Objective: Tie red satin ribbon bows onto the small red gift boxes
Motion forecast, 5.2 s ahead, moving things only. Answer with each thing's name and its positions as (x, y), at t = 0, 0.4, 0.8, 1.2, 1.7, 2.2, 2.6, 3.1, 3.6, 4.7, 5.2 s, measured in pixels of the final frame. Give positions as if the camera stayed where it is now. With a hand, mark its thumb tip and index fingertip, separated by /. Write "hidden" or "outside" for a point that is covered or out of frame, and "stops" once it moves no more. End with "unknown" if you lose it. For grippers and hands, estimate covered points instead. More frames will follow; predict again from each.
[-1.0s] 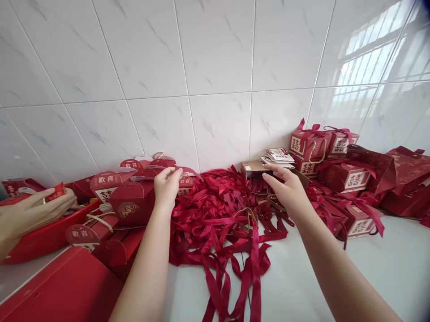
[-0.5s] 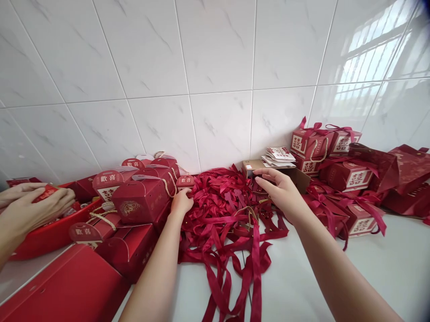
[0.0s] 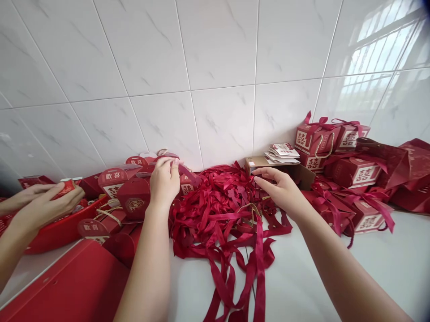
pile of red satin ribbons: (216, 209) (216, 209) (216, 209) (216, 209) (212, 209) (213, 212) (218, 214) (213, 221) (215, 212) (221, 224) (221, 224)
dark red handle strap: hidden hidden hidden hidden hidden (243, 186) (256, 171) (232, 199) (257, 194) (237, 208) hidden
left hand: (178, 160)/(184, 161) (198, 195)/(196, 193) (195, 192)/(192, 192) (181, 183)/(179, 183) (183, 188)/(185, 189) (195, 193)/(200, 193) (205, 206)/(210, 206) (212, 199)/(218, 189) (202, 191)/(204, 185) (231, 174)/(235, 182) (217, 185)/(214, 183)
right hand: (255, 178)/(252, 174) (253, 180)/(251, 177) (256, 181)/(252, 178) (232, 203)/(239, 194) (236, 194)/(236, 195) (234, 188)/(239, 196) (245, 175)/(244, 183) (222, 217)/(223, 211) (254, 203)/(255, 207) (228, 178)/(217, 192) (276, 173)/(286, 166)

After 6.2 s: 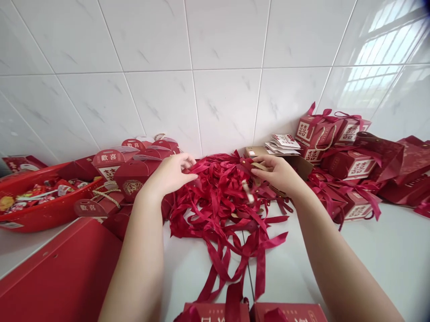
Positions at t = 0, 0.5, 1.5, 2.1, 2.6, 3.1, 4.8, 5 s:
red and gold handle strap: hidden hidden (238, 203) (239, 207) (235, 206) (251, 167) hidden hidden
left hand: (200, 177)/(197, 169) (228, 163)/(220, 160) (217, 209)/(222, 197) (228, 208)/(231, 204) (229, 227)/(229, 212) (225, 219)/(223, 206) (185, 171)/(175, 154) (224, 204)/(230, 180)
right hand: (253, 172)/(250, 165) (232, 169)/(230, 165) (264, 171)/(272, 160) (257, 196)/(253, 191) (240, 217)/(239, 210) (253, 180)/(250, 179) (273, 170)/(279, 159) (274, 166)/(275, 157)

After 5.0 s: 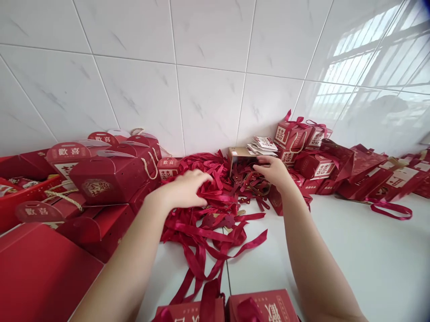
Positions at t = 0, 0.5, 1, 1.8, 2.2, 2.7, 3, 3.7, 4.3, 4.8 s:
pile of red satin ribbons: (198, 197) (193, 192) (193, 199) (193, 191) (190, 191) (187, 191) (190, 189) (188, 202) stops
bunch of red and gold handle straps: hidden hidden (216, 215) (216, 217) (242, 195) (237, 180) (243, 176) (261, 168) (237, 191) (239, 230)
left hand: (204, 204)/(211, 180) (195, 221)/(205, 206) (190, 178)/(194, 175) (202, 214)/(205, 208) (195, 220)/(202, 214) (212, 227)/(212, 219) (207, 215)/(205, 209) (198, 185)/(195, 181) (183, 162)/(180, 160) (180, 161)/(179, 158)
right hand: (253, 168)/(255, 159) (235, 205)/(230, 199) (229, 226)/(221, 207) (222, 227)/(222, 219) (238, 198)/(241, 197) (246, 161)/(256, 175) (253, 154)/(253, 156) (269, 152)/(276, 152) (239, 177)/(232, 173) (211, 213)/(216, 213)

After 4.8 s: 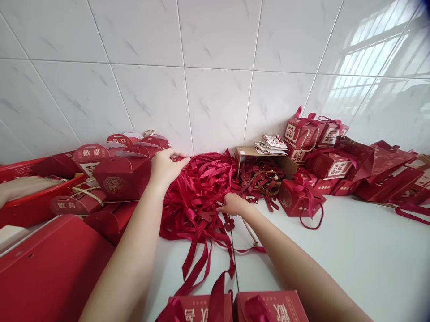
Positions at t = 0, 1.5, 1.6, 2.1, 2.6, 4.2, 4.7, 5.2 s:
pile of red satin ribbons: (198, 197) (198, 197) (198, 197) (198, 197) (198, 197) (198, 197) (192, 191) (191, 191)
bunch of red and gold handle straps: (247, 228) (263, 185) (264, 187) (255, 188) (274, 180) (259, 177) (261, 180) (262, 173)
left hand: (189, 159)/(187, 157) (200, 165)/(195, 163) (206, 161)/(202, 160) (218, 167)/(216, 163) (199, 165)/(194, 165) (189, 183)/(192, 169) (225, 202)/(238, 190) (222, 198)/(218, 178)
right hand: (219, 211)/(224, 211) (250, 159)/(249, 152) (244, 161)/(243, 152) (234, 167)/(231, 172) (264, 152)/(266, 157) (257, 159)/(261, 157) (265, 164)/(265, 162) (239, 185)/(240, 186)

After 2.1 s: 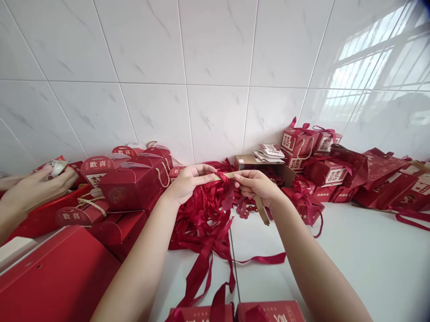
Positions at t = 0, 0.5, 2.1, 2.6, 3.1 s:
pile of red satin ribbons: (200, 210) (200, 210) (200, 210) (193, 200) (192, 199)
bunch of red and gold handle straps: (254, 197) (272, 188) (259, 184) (261, 188) (261, 181)
left hand: (218, 177)/(217, 173) (200, 174)/(196, 175) (191, 193)/(193, 178) (226, 211)/(238, 198) (223, 206)/(219, 186)
right hand: (233, 177)/(230, 181) (262, 161)/(264, 166) (257, 167)/(261, 164) (264, 172)/(265, 170) (239, 193)/(241, 194)

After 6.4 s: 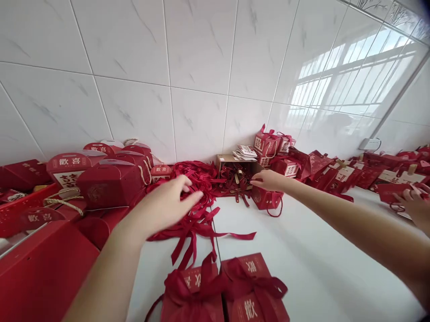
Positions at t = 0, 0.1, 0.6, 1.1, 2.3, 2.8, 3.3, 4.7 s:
pile of red satin ribbons: (188, 192) (188, 192) (188, 192) (188, 192) (181, 197) (180, 197) (183, 199) (175, 198)
small red gift box with bow: (193, 295) (193, 295) (212, 306) (214, 305) (305, 247) (361, 223) (378, 223) (378, 223)
small red gift box with bow: (252, 291) (252, 291) (246, 268) (250, 264) (331, 242) (396, 222) (419, 226) (419, 226)
red gift box with bow and cord handle: (267, 195) (267, 194) (286, 236) (315, 285) (388, 259) outside outside hidden
left hand: (197, 195)/(193, 189) (223, 257)/(217, 217) (264, 310)/(249, 244) (263, 304)/(250, 240) (189, 216)/(174, 198) (186, 220)/(175, 198) (206, 238)/(211, 210) (186, 226)/(193, 215)
right hand: (249, 184)/(250, 184) (254, 182)/(256, 176) (274, 225)/(263, 214) (280, 247)/(268, 224) (303, 253)/(282, 235) (366, 221)/(337, 209) (234, 226)/(239, 219) unknown

